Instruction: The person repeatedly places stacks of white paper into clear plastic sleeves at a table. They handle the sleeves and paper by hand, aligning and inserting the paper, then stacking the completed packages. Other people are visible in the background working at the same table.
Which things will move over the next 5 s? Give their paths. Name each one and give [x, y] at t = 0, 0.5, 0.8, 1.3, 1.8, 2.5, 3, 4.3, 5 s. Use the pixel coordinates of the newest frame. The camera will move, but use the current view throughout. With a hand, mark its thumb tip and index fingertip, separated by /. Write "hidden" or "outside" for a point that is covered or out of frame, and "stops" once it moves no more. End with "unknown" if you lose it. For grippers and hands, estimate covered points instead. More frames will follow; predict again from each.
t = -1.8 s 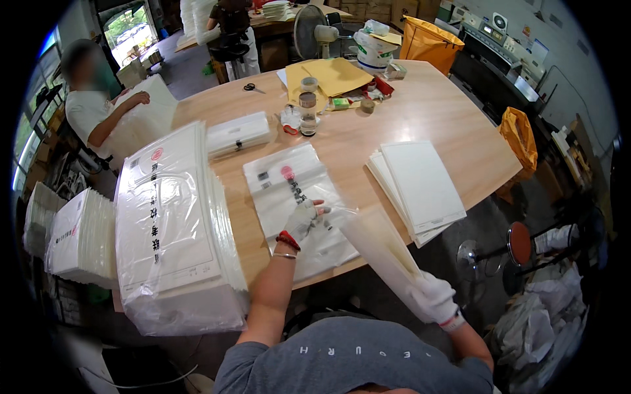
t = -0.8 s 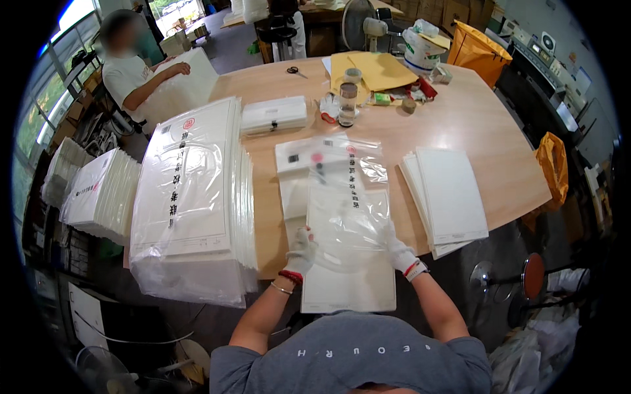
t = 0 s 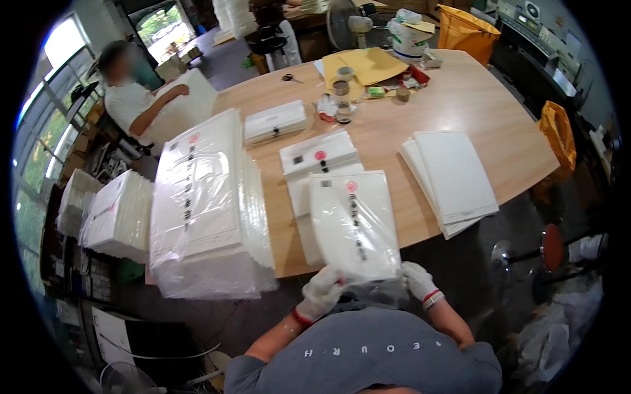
white paper stack: [354, 225] [190, 184] [198, 187] stops
clear printed plastic sleeve: [355, 231] [190, 194] [198, 196] stops
white paper stack: [455, 175] [455, 175] [455, 175] [455, 175] [455, 175] [455, 175] [455, 184] [354, 229] [355, 236]
clear printed plastic sleeve: [315, 165] [315, 165] [315, 165] [315, 165] [334, 185] [344, 182] [342, 193] [340, 185] [354, 223]
left hand: [340, 285]/[340, 282] [143, 272]/[147, 269] [278, 285]/[278, 283] [346, 236]/[340, 237] [350, 224]/[342, 225] [346, 189]/[336, 166] [416, 233]/[423, 235] [341, 223]/[341, 209] [326, 287]/[321, 283]
right hand: [403, 268]/[398, 267] [246, 273]/[240, 277] [321, 278]/[315, 277] [376, 268]/[372, 266] [350, 223]/[350, 227] [406, 234]/[403, 223] [438, 228]/[440, 224] [383, 203]/[394, 193] [394, 270]/[401, 246]

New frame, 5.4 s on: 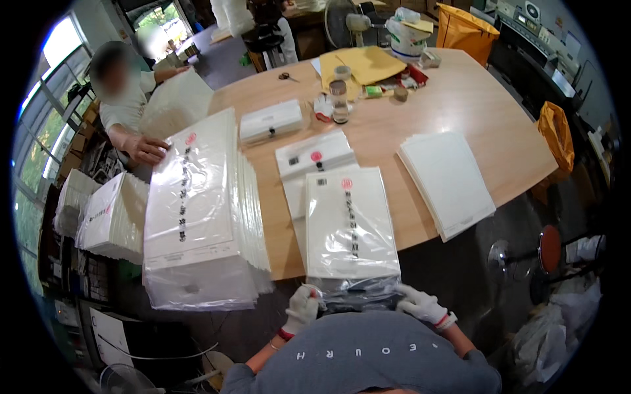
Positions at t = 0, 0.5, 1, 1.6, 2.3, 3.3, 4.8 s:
white paper stack: [350, 224] [244, 172] [197, 200] [197, 200] [197, 200] hidden hidden
clear printed plastic sleeve: [351, 233] [245, 193] [198, 212] [198, 212] [198, 212] hidden hidden
white paper stack: [450, 183] [450, 183] [450, 183] [450, 183] [450, 183] [431, 221] [354, 238]
clear printed plastic sleeve: [308, 163] [308, 163] [308, 163] [308, 163] [330, 190] [334, 198] [346, 188]
left hand: [315, 294]/[316, 293] [196, 314]/[205, 305] [255, 297]/[257, 294] [344, 237]/[338, 237] [329, 183]/[329, 179] [404, 246]/[408, 246] [316, 226]/[308, 214]
right hand: [402, 298]/[399, 283] [320, 244]/[310, 236] [312, 278]/[305, 273] [375, 269]/[371, 268] [338, 213]/[341, 205] [422, 263]/[421, 259] [385, 222]/[394, 200]

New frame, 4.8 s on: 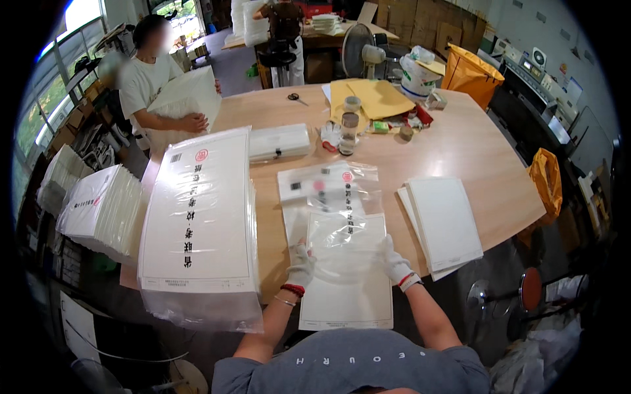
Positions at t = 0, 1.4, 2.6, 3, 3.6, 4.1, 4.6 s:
white paper stack: [346, 270] [192, 208] stops
clear printed plastic sleeve: [346, 222] [191, 218] stops
white paper stack: [444, 223] [444, 223] [444, 223] [444, 223] [423, 257] [411, 261] [360, 263]
clear printed plastic sleeve: [295, 202] [295, 202] [333, 225] [336, 224] [334, 229] [334, 234] [347, 218]
left hand: [310, 254]/[304, 242] [149, 306]/[152, 298] [342, 222]/[338, 216] [339, 230]/[329, 207] [398, 280]/[401, 280] [378, 292]/[379, 263] [366, 262]/[371, 252]
right hand: [379, 257]/[390, 237] [254, 312]/[245, 303] [334, 250]/[334, 241] [403, 272]/[406, 258] [411, 297]/[412, 295] [402, 286]/[404, 277] [378, 264]/[390, 254]

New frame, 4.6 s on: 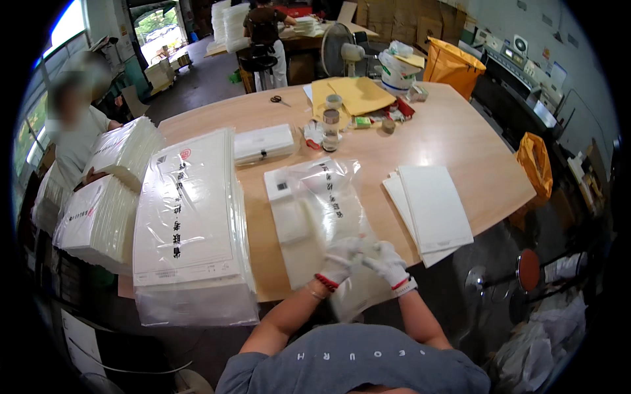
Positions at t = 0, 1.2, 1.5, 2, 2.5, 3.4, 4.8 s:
white paper stack: [353, 256] [336, 247] [332, 238] [186, 203] stops
clear printed plastic sleeve: [337, 212] [336, 255] [333, 245] [185, 213] stops
white paper stack: [435, 207] [435, 207] [435, 207] [435, 207] [435, 207] [435, 207] [400, 252]
clear printed plastic sleeve: [289, 217] [289, 217] [289, 217] [289, 217] [289, 217] [329, 206] [331, 220]
left hand: [358, 252]/[362, 242] [303, 311]/[302, 311] [321, 306]/[320, 309] [140, 303]/[140, 291] [334, 264]/[329, 262] [340, 214]/[332, 199] [348, 245]/[339, 222]
right hand: [370, 255]/[382, 245] [392, 304]/[389, 296] [363, 282]/[354, 277] [247, 303]/[238, 300] [370, 295]/[366, 293] [332, 240]/[327, 237] [400, 288]/[401, 277]

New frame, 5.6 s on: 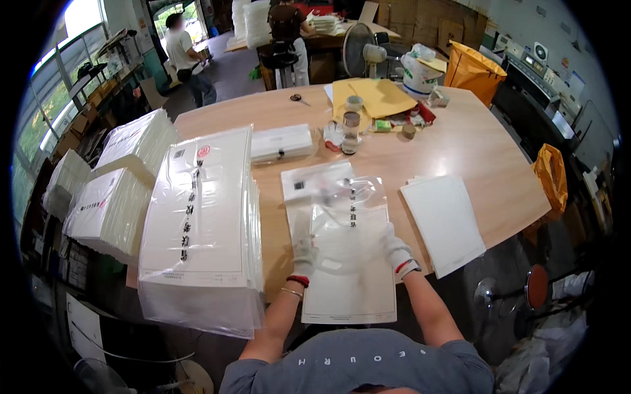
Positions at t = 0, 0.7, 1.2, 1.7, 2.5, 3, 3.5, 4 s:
white paper stack: [349, 264] [346, 276] [343, 260] [190, 204] [203, 207] stops
clear printed plastic sleeve: [349, 227] [346, 274] [343, 267] [189, 217] [203, 217] stops
clear printed plastic sleeve: [299, 192] [299, 192] [299, 192] [299, 192] [299, 192] [335, 223] [335, 220] [344, 224]
left hand: [314, 246]/[309, 234] [311, 329]/[307, 327] [327, 315]/[328, 315] [134, 292]/[131, 285] [334, 253]/[330, 253] [338, 256]/[335, 256] [329, 218]/[330, 215] [333, 237]/[325, 220]
right hand: [383, 244]/[390, 228] [384, 327]/[388, 302] [399, 298]/[387, 297] [252, 307]/[242, 303] [377, 301]/[373, 297] [364, 283]/[359, 282] [347, 249]/[352, 239] [422, 276]/[426, 259]

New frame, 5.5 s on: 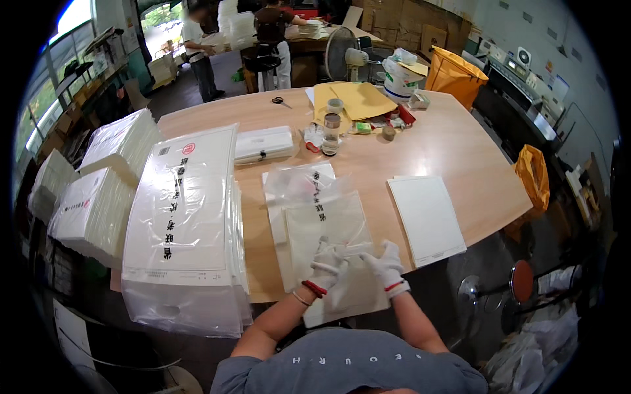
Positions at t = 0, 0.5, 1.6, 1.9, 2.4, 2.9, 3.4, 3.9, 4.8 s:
white paper stack: [335, 258] [329, 273] [226, 180] [176, 206] [181, 210] stops
clear printed plastic sleeve: [320, 217] [324, 230] [224, 203] [176, 219] [181, 222] stops
white paper stack: [427, 219] [427, 219] [427, 219] [427, 219] [427, 219] [427, 219] [427, 219] [427, 219] [394, 268]
clear printed plastic sleeve: [277, 212] [277, 212] [277, 212] [277, 212] [277, 212] [312, 224] [306, 223] [321, 220] [318, 229]
left hand: [352, 259]/[352, 243] [290, 271]/[280, 258] [187, 333]/[192, 335] [128, 302]/[129, 292] [321, 269]/[316, 262] [318, 265]/[312, 267] [296, 222]/[298, 221] [319, 235]/[314, 219] [374, 296]/[370, 280]
right hand: [363, 253]/[380, 235] [364, 268]/[370, 244] [304, 271]/[290, 263] [238, 311]/[226, 306] [367, 305]/[363, 303] [351, 297]/[345, 297] [340, 250]/[343, 242] [384, 266]/[388, 252] [433, 272]/[413, 275]

